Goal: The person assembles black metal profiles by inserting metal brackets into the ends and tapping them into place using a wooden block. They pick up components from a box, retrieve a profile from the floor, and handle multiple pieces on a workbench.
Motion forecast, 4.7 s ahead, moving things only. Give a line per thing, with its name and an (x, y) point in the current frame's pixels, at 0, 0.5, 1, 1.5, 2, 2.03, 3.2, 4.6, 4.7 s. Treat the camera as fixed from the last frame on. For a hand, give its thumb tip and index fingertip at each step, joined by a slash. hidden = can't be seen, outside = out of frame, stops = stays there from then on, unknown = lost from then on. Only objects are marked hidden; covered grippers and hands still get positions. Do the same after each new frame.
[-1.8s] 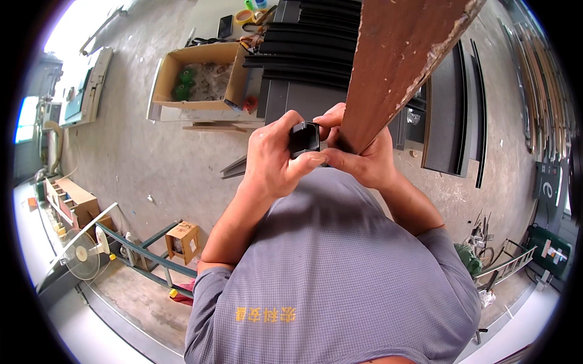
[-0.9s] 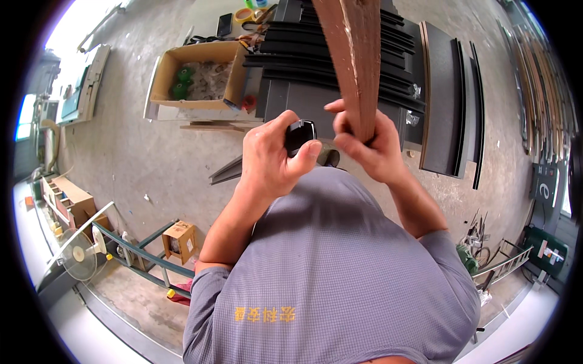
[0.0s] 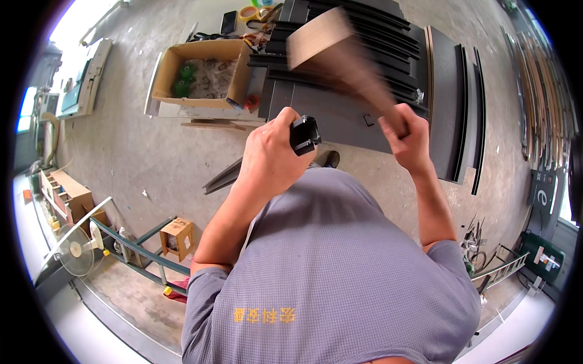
brown wooden block: (355, 73) (339, 127) (438, 102) (353, 103) (347, 202) (343, 203) (336, 101) (316, 116) (316, 116)
black metal profile: (269, 155) (246, 164) (236, 166) (231, 120) (166, 184) (164, 185) (250, 154) (286, 163) (284, 164)
small metal bracket: (367, 119) (367, 119) (367, 119) (367, 119) (367, 119) (367, 119) hidden (323, 151) (320, 151)
left hand: (314, 143)/(295, 129) (306, 139)/(297, 124) (301, 138)/(294, 123) (227, 126)/(225, 114) unknown
right hand: (385, 118)/(391, 119) (377, 140)/(383, 144) (382, 151)/(388, 148) (384, 147)/(374, 150) (354, 176)/(342, 159) (351, 175)/(339, 150) (356, 134)/(364, 121) (325, 169)/(320, 134) (324, 171)/(319, 135)

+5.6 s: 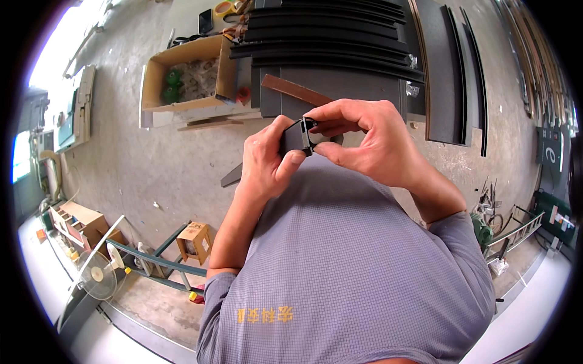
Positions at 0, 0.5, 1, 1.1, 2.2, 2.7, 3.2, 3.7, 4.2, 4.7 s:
brown wooden block: (302, 93) (302, 93) (302, 93) (302, 93) (306, 98) (339, 58) (322, 59) (312, 96) (312, 125) (306, 121)
black metal profile: (281, 149) (274, 158) (276, 162) (277, 162) (259, 154) (256, 147) (255, 144) (264, 135) (265, 136) (275, 143)
small metal bracket: (309, 134) (314, 138) (310, 143) (310, 140) (257, 143) (250, 137) (250, 133) (263, 121) hidden hidden
left hand: (310, 151)/(292, 135) (313, 156)/(293, 139) (307, 155)/(291, 145) (306, 154)/(290, 144) (250, 145)/(258, 157) (242, 139)/(252, 150) (255, 138)/(251, 144) (265, 134)/(257, 131) (266, 137)/(258, 136) (273, 140)/(266, 138)
right hand: (325, 147)/(312, 115) (328, 150)/(315, 122) (322, 154)/(308, 129) (320, 153)/(309, 129) (331, 117)/(333, 96) (348, 122)/(349, 92) (350, 107)/(342, 71) (348, 106)/(353, 97) (350, 122)/(346, 106) (349, 116)/(350, 101)

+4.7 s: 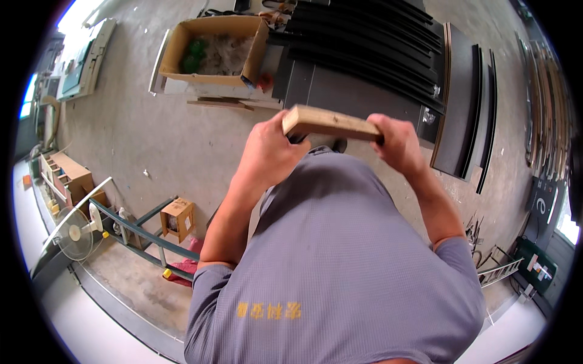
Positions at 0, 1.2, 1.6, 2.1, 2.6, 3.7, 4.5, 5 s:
brown wooden block: (332, 125) (435, 225) (438, 229) (458, 145) (376, 113) (377, 107) stops
black metal profile: (293, 138) (470, 105) (469, 109) stops
small clear plastic bag: hidden hidden hidden hidden hidden (233, 46) (317, 92) (335, 61)
left hand: (299, 136)/(292, 132) (443, 167)/(444, 168) (450, 157)/(453, 159) (430, 167)/(432, 165) (213, 78)/(212, 76) (232, 30)/(237, 31) (344, 68)/(347, 71) (364, 44)/(364, 49)
right hand: (374, 130)/(379, 117) (433, 220)/(432, 220) (438, 224)/(437, 223) (463, 173)/(472, 165) (383, 121)/(382, 103) (357, 93)/(359, 81) (353, 74)/(352, 81) (372, 76)/(380, 79)

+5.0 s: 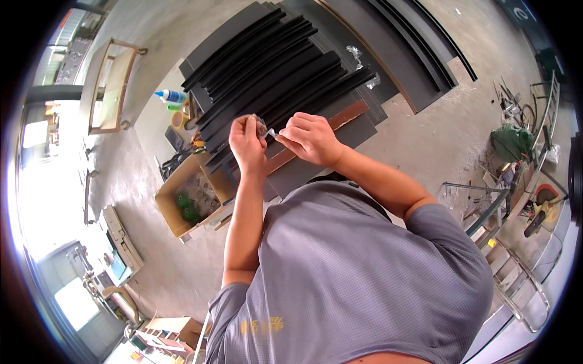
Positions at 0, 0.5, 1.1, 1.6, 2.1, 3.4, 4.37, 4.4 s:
black metal profile: (305, 105) (305, 105) (305, 105) (313, 101) (320, 98) (151, 223) (243, 216) (244, 217)
small clear plastic bag: (263, 129) (265, 114) (289, 93) (313, 76) (322, 23) stops
small metal bracket: hidden hidden hidden hidden (341, 112) (307, 103) (290, 157) (288, 157)
small metal bracket: hidden hidden hidden hidden hidden (312, 114) (260, 199) (259, 199)
left hand: (255, 117)/(259, 120) (263, 122)/(266, 94) (316, 90)/(311, 97) (346, 67)/(345, 78) (363, 74)/(361, 74) (187, 232)/(173, 202) (219, 248)/(218, 212) (223, 244)/(220, 211)
right hand: (280, 141)/(286, 137) (290, 111)/(276, 114) (321, 85)/(319, 85) (362, 73)/(356, 75) (383, 92)/(374, 93) (303, 106)/(301, 105) (244, 197)/(252, 187) (244, 196)/(251, 187)

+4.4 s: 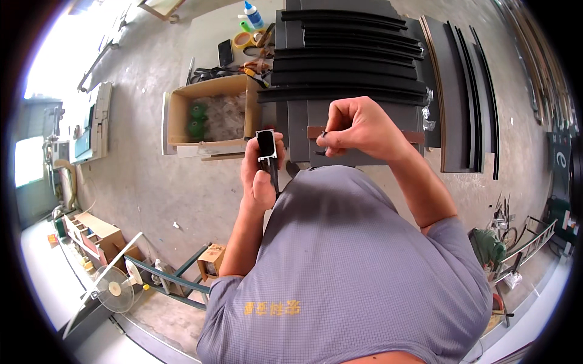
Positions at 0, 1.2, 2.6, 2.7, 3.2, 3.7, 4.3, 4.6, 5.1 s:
black metal profile: (270, 161) (272, 150) (244, 241) (235, 224) (200, 229) (218, 279) (214, 212) (215, 209) (202, 230)
small metal bracket: (323, 136) (298, 137) hidden hidden hidden (235, 191) stops
small metal bracket: (322, 152) (379, 122) stops
left hand: (271, 172)/(273, 139) (296, 143)/(281, 133) (238, 220)/(241, 228) (233, 210)/(236, 219) (196, 211)/(197, 221) (216, 230)/(218, 232) (213, 210)/(212, 212) (216, 207)/(213, 210) (204, 217)/(203, 217)
right hand: (321, 140)/(334, 136) (307, 147)/(302, 127) (247, 231)/(229, 225) (228, 257)/(206, 248) (187, 302)/(173, 293) (173, 252)/(173, 255) (237, 207)/(238, 198) (234, 207)/(235, 199) (221, 212)/(218, 205)

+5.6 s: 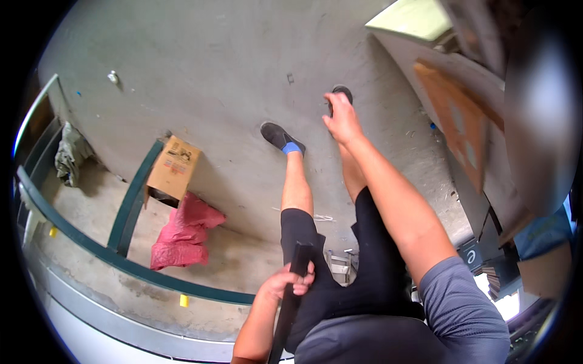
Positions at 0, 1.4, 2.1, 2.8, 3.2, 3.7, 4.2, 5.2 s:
black metal profile: (290, 305) (281, 316) outside outside (476, 353) (487, 343) (490, 336) (490, 341)
small metal bracket: (291, 78) hidden hidden outside (480, 361) (515, 306) stops
small metal bracket: hidden hidden hidden hidden (499, 340) (507, 311) (510, 281) (495, 354)
left hand: (301, 282)/(310, 270) (296, 292)/(298, 277) outside outside (472, 359)/(477, 347) (483, 353)/(487, 335) (487, 347)/(489, 329) (486, 352)/(491, 332)
right hand: (324, 118)/(324, 99) (554, 174)/(569, 155) outside outside (474, 358)/(485, 355) (511, 300)/(518, 297) (509, 279)/(513, 275) (491, 348)/(502, 343)

